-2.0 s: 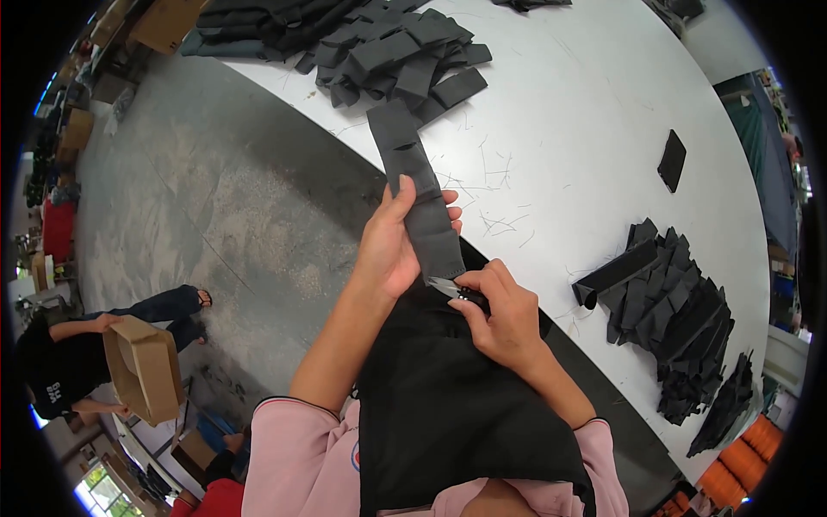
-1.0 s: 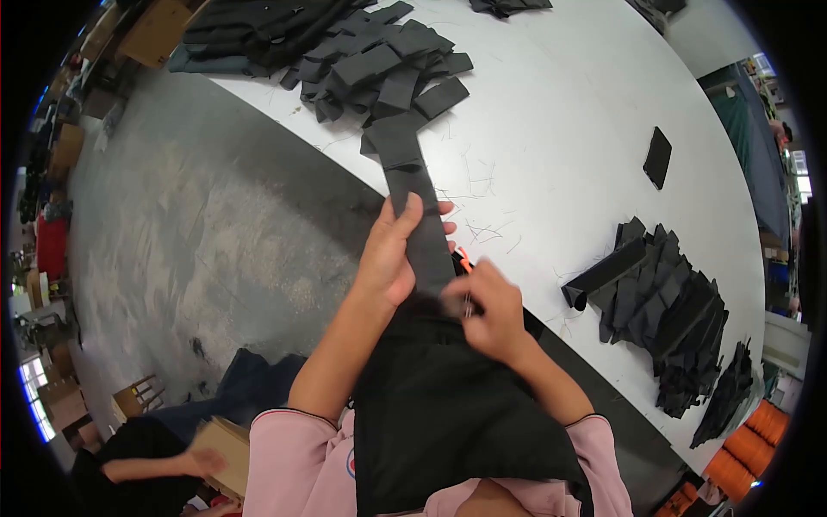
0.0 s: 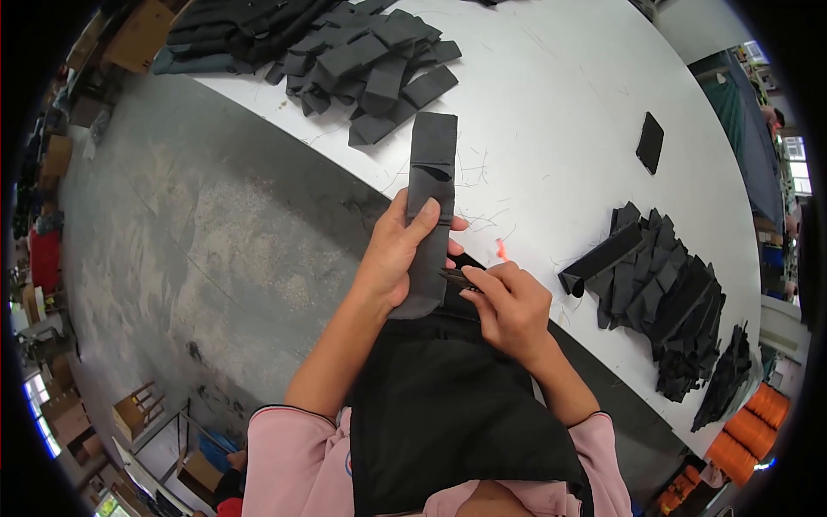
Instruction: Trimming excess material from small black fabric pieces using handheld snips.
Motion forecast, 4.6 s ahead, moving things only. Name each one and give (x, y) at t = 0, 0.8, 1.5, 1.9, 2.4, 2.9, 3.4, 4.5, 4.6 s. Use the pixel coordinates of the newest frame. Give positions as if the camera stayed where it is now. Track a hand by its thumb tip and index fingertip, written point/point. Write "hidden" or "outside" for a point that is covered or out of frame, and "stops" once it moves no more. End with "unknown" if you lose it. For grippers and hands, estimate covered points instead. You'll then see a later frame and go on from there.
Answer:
thread snips with orange cord: (464, 280) (469, 286) (456, 287) (484, 276) (536, 217) (541, 209) (510, 202) (565, 277) (577, 282)
black stitched fabric strip: (430, 215) (445, 217) (442, 216) (442, 225) (465, 252) (481, 246) (480, 231) (528, 289) (543, 299)
left hand: (435, 196)/(442, 199) (454, 205)/(455, 205) (443, 203)/(450, 203) (427, 198)/(454, 209) (463, 260)/(450, 226) (469, 265)/(457, 244) (489, 251)/(477, 236) (550, 264)/(552, 237) (562, 284)/(565, 254)
right hand: (470, 291)/(470, 270) (478, 298)/(473, 278) (456, 293)/(464, 281) (473, 281)/(489, 260) (516, 208)/(512, 219) (522, 201)/(515, 213) (493, 202)/(484, 207) (560, 280)/(572, 262) (570, 285)/(583, 268)

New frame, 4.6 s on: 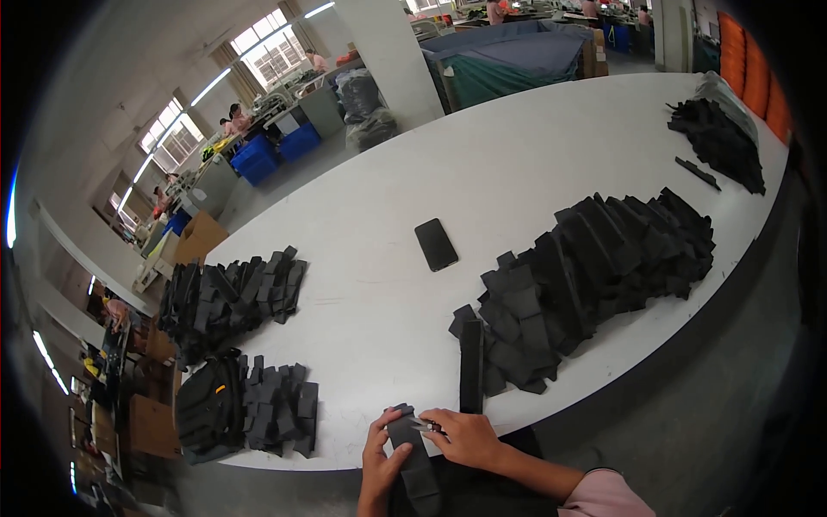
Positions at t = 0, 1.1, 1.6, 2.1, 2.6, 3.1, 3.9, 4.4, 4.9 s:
thread snips with orange cord: (430, 427) (457, 415) (436, 419) (428, 420) (407, 457) (422, 414) (422, 436) (403, 403) (436, 438)
black stitched fabric strip: (413, 459) (424, 445) (404, 436) (393, 442) (403, 437) (398, 431) (395, 433) (405, 442) (388, 441)
left hand: (411, 443)/(404, 424) (425, 427)/(427, 413) (409, 433)/(410, 420) (397, 435)/(399, 420) (381, 402)/(392, 399) (401, 434)/(403, 430) (393, 432)/(400, 428) (399, 433)/(408, 435) (377, 425)/(384, 426)
right hand: (427, 433)/(425, 417) (455, 420)/(456, 408) (434, 424)/(439, 410) (423, 426)/(425, 414) (400, 448)/(396, 445) (406, 424)/(413, 426) (419, 440)/(411, 419) (391, 409)/(401, 417) (433, 446)/(430, 432)

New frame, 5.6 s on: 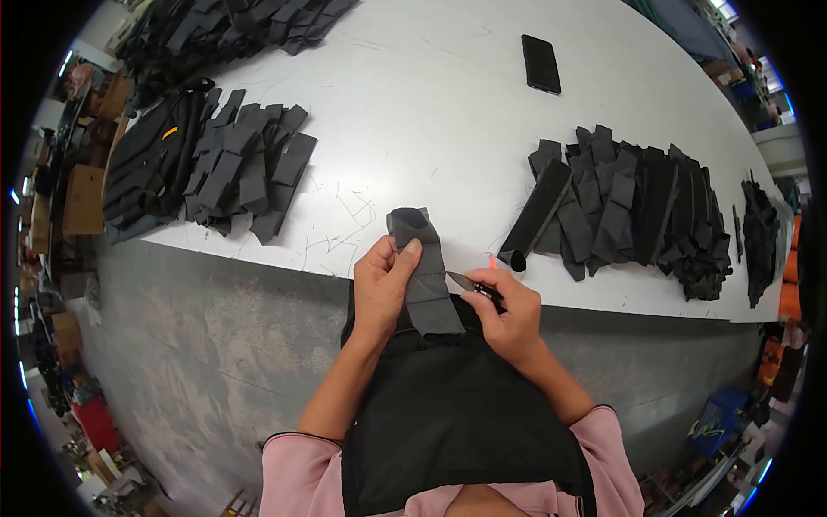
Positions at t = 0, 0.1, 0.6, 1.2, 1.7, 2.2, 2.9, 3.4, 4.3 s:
thread snips with orange cord: (476, 287) (468, 286) (460, 304) (454, 299) (461, 300) (453, 298) (473, 282) (537, 241) hidden
left hand: (416, 238)/(420, 248) (414, 239)/(419, 245) (421, 249)/(426, 256) (426, 249)/(433, 252) (427, 251)/(434, 254) (430, 248)/(434, 254) (417, 251)/(416, 250) (195, 188)/(196, 152) (637, 490)/(661, 463)
right hand: (465, 296)/(473, 278) (464, 292)/(469, 278) (459, 309)/(460, 295) (459, 307)/(455, 286) (466, 308)/(467, 292) (461, 306)/(460, 291) (467, 303)/(471, 268) (532, 241)/(534, 228) (540, 221)/(556, 210)

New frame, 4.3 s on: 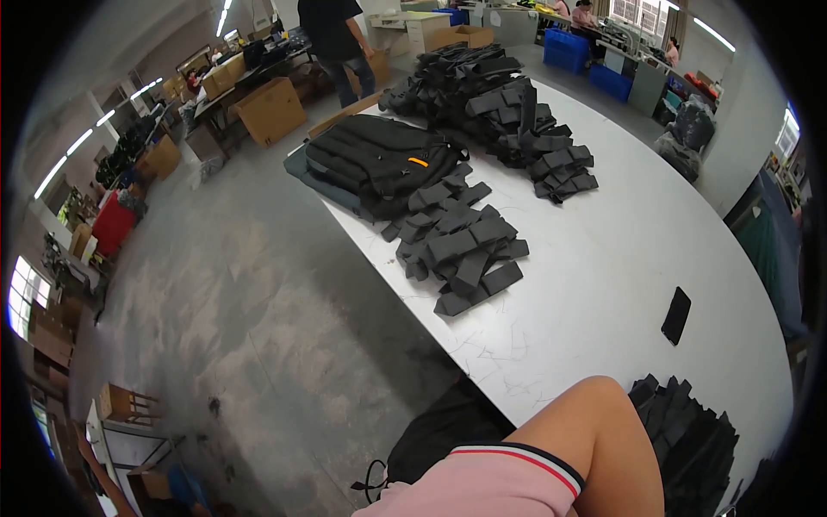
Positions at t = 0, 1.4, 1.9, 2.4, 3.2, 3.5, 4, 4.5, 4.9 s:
thread snips with orange cord: hidden hidden hidden hidden (581, 418) (571, 406) (585, 408) (592, 415) (582, 400)
black stitched fabric strip: hidden hidden hidden hidden (547, 382) (556, 369) (561, 395) stops

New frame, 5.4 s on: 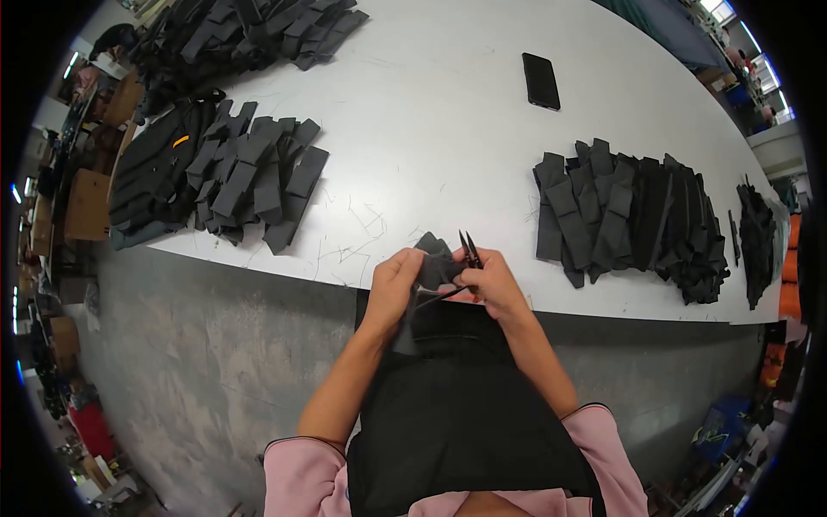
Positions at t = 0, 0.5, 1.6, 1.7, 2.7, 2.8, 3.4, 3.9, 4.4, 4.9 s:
thread snips with orange cord: (472, 255) (465, 274) (453, 281) (449, 284) (459, 289) (456, 292) (474, 267) (448, 281) (438, 281) (468, 276)
black stitched fabric strip: (433, 278) (430, 279) (429, 295) (428, 296) (426, 292) (425, 291) (436, 252) (412, 245) stops
left hand: (424, 258)/(434, 261) (415, 242)/(428, 262) (421, 247)/(434, 273) (425, 246)/(436, 271) (422, 246)/(432, 270) (423, 247)/(433, 270) (439, 298)/(440, 263) (430, 277)/(414, 246) (427, 280)/(409, 245) (425, 268)/(404, 237)
right hand: (457, 275)/(447, 260) (460, 281)/(462, 254) (464, 283)/(457, 268) (462, 289)/(454, 277) (462, 296)/(455, 279) (461, 300)/(451, 283) (456, 274)/(449, 263) (457, 295)/(454, 271) (451, 292)/(446, 270) (464, 280)/(466, 262)

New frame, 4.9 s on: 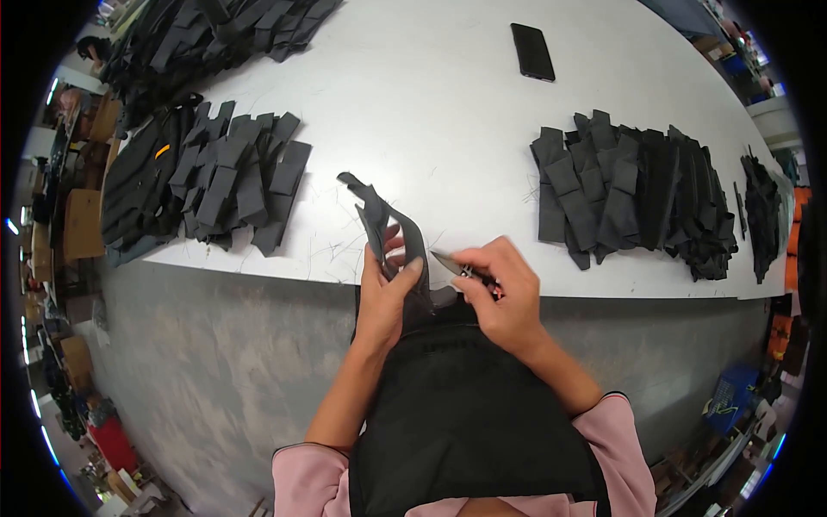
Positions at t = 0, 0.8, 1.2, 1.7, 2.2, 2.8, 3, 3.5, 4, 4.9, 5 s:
thread snips with orange cord: (467, 271) (434, 299) (433, 301) (438, 276) (446, 276) (440, 278) (471, 279) (470, 277) (462, 276) (420, 302) (419, 301)
black stitched fabric strip: (404, 240) (387, 235) (388, 237) (386, 232) (396, 239) (408, 237) (406, 243) (410, 245) (416, 253) (406, 255) (405, 255)
left hand: (420, 263)/(397, 230) (355, 229)/(398, 209) (357, 230)/(396, 210) (371, 243)/(403, 213) (382, 245)/(412, 222) (391, 248)/(426, 231) (383, 247)/(411, 232) (385, 241)/(415, 233) (394, 249)/(421, 239) (415, 251)/(417, 279) (415, 252)/(417, 280)
right hand: (462, 276)/(463, 257) (440, 305)/(438, 289) (443, 307)/(441, 291) (435, 284)/(434, 263) (444, 283)/(445, 264) (448, 283)/(446, 268) (467, 285)/(469, 269) (469, 283)/(472, 267) (473, 280)/(471, 270) (429, 307)/(427, 292) (430, 306)/(427, 294)

